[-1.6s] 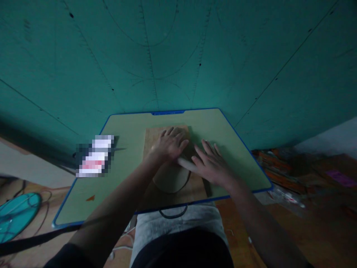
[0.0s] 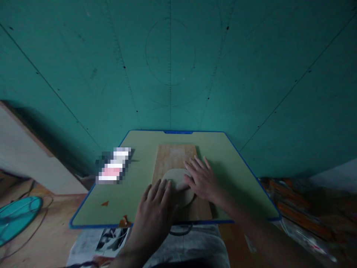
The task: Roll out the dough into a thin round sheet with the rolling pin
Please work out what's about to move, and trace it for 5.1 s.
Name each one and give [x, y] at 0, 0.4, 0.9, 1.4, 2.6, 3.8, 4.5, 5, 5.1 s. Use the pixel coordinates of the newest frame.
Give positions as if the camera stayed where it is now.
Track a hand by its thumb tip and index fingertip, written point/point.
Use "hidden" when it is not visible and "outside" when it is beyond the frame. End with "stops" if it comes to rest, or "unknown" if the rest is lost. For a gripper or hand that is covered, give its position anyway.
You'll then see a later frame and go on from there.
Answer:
wooden rolling pin: [180, 186] [170, 177] [178, 183] [177, 167] [177, 185] [178, 181] [155, 165] [155, 169] [155, 169]
left hand: [173, 203]/[173, 184] [162, 187]/[162, 175] [174, 187]/[169, 171] [170, 158]/[166, 152] [170, 172]/[167, 161] [169, 169]/[167, 166] [143, 181]/[143, 180] [143, 184]/[142, 185] [143, 185]/[142, 186]
right hand: [182, 175]/[184, 162] [167, 153]/[166, 148] [185, 186]/[184, 170] [182, 157]/[184, 149] [177, 170]/[181, 158] [177, 165]/[175, 159] [192, 200]/[186, 188] [184, 200]/[180, 197] [184, 199]/[180, 198]

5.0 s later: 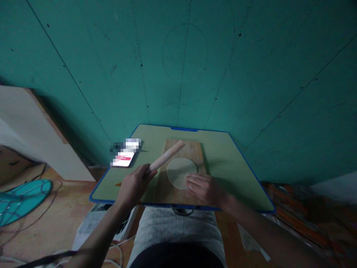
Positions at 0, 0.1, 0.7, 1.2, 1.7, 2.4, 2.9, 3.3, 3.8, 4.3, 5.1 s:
wooden rolling pin: [163, 159] [163, 160] [164, 163] [181, 187] [182, 197] [182, 172] [183, 184] [184, 174] [184, 178] [182, 163] [182, 160]
left hand: [152, 172]/[151, 173] [152, 172]/[151, 173] [150, 175]/[148, 176] [167, 191]/[168, 188] [175, 205]/[176, 186] [177, 156]/[172, 156] [176, 180]/[175, 172] [178, 159]/[174, 158] [178, 174]/[176, 164] [179, 149]/[175, 149] [177, 146]/[174, 147]
right hand: [188, 189]/[185, 187] [188, 188]/[184, 188] [188, 205]/[181, 196] [201, 183]/[196, 171] [193, 199]/[193, 181] [191, 156]/[193, 149] [196, 175]/[196, 165] [192, 156]/[192, 151] [190, 172]/[190, 164] [187, 149]/[185, 146] [188, 143]/[186, 141]

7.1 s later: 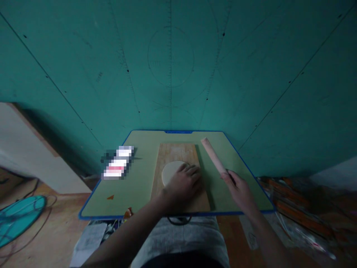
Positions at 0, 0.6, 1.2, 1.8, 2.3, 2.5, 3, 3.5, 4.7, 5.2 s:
wooden rolling pin: [216, 162] [216, 164] [182, 179] [178, 166] [174, 181] [171, 186] [158, 181] [182, 182] [178, 184] [185, 179]
round sheet of dough: [178, 178] [169, 182] [177, 184] stops
left hand: [203, 183]/[203, 179] [171, 184]/[169, 170] [160, 184]/[162, 168] [172, 159]/[166, 149] [170, 193]/[167, 177] [168, 209]/[166, 187] [152, 195]/[150, 181] [174, 204]/[184, 185] [167, 175]/[167, 159] [195, 161]/[195, 151]
right hand: [223, 172]/[221, 176] [223, 175]/[221, 179] [193, 183]/[190, 179] [179, 152]/[181, 149] [183, 173]/[183, 165] [177, 171]/[176, 164] [147, 157]/[144, 153] [190, 179]/[185, 168] [185, 190]/[184, 187] [195, 184]/[193, 173]

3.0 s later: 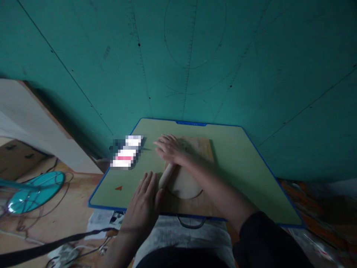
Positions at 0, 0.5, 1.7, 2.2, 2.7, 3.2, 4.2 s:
wooden rolling pin: [166, 175] [193, 180] [189, 182] [196, 176] [189, 180] [203, 172] [221, 185]
left hand: [160, 190]/[158, 174] [184, 203]/[197, 185] [178, 171]/[178, 154] [208, 157]/[209, 147] [192, 162]/[194, 154] [218, 148]/[213, 146] [232, 170]/[226, 161]
right hand: [156, 148]/[153, 144] [202, 177]/[197, 165] [196, 189]/[195, 186] [207, 184]/[205, 171] [191, 201]/[188, 180] [215, 183]/[214, 170] [233, 201]/[232, 186]

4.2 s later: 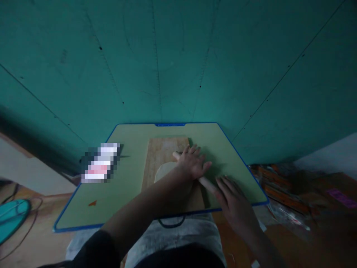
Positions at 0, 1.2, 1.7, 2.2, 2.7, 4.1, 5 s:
wooden rolling pin: [201, 179] [210, 161] [209, 160] [211, 162] [180, 181] [182, 196] [192, 199]
left hand: [209, 163]/[204, 156] [210, 217]/[208, 190] [186, 194]/[188, 172] [185, 186]/[179, 166] [144, 187]/[146, 168] [169, 228]/[184, 208] [202, 260]/[215, 246]
right hand: [211, 192]/[211, 179] [218, 180]/[217, 175] [217, 180]/[215, 175] [218, 181]/[217, 176] [200, 191]/[194, 182] [190, 180]/[181, 169] [194, 177]/[187, 163]

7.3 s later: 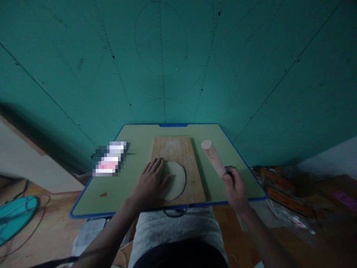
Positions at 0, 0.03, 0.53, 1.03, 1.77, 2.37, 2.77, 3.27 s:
wooden rolling pin: [217, 162] [216, 163] [215, 161] [178, 179] [185, 164] [177, 162] [178, 163] [166, 182]
left hand: [169, 177]/[164, 161] [169, 180]/[165, 162] [181, 191]/[174, 167] [166, 175]/[169, 162] [182, 149]/[181, 141] [174, 153]/[170, 144] [174, 157]/[170, 148] [160, 205]/[160, 182]
right hand: [224, 173]/[221, 174] [223, 173]/[221, 174] [222, 171]/[220, 174] [181, 182]/[184, 180] [188, 159]/[191, 152] [179, 156]/[182, 147] [183, 156]/[186, 150] [163, 165]/[162, 154]

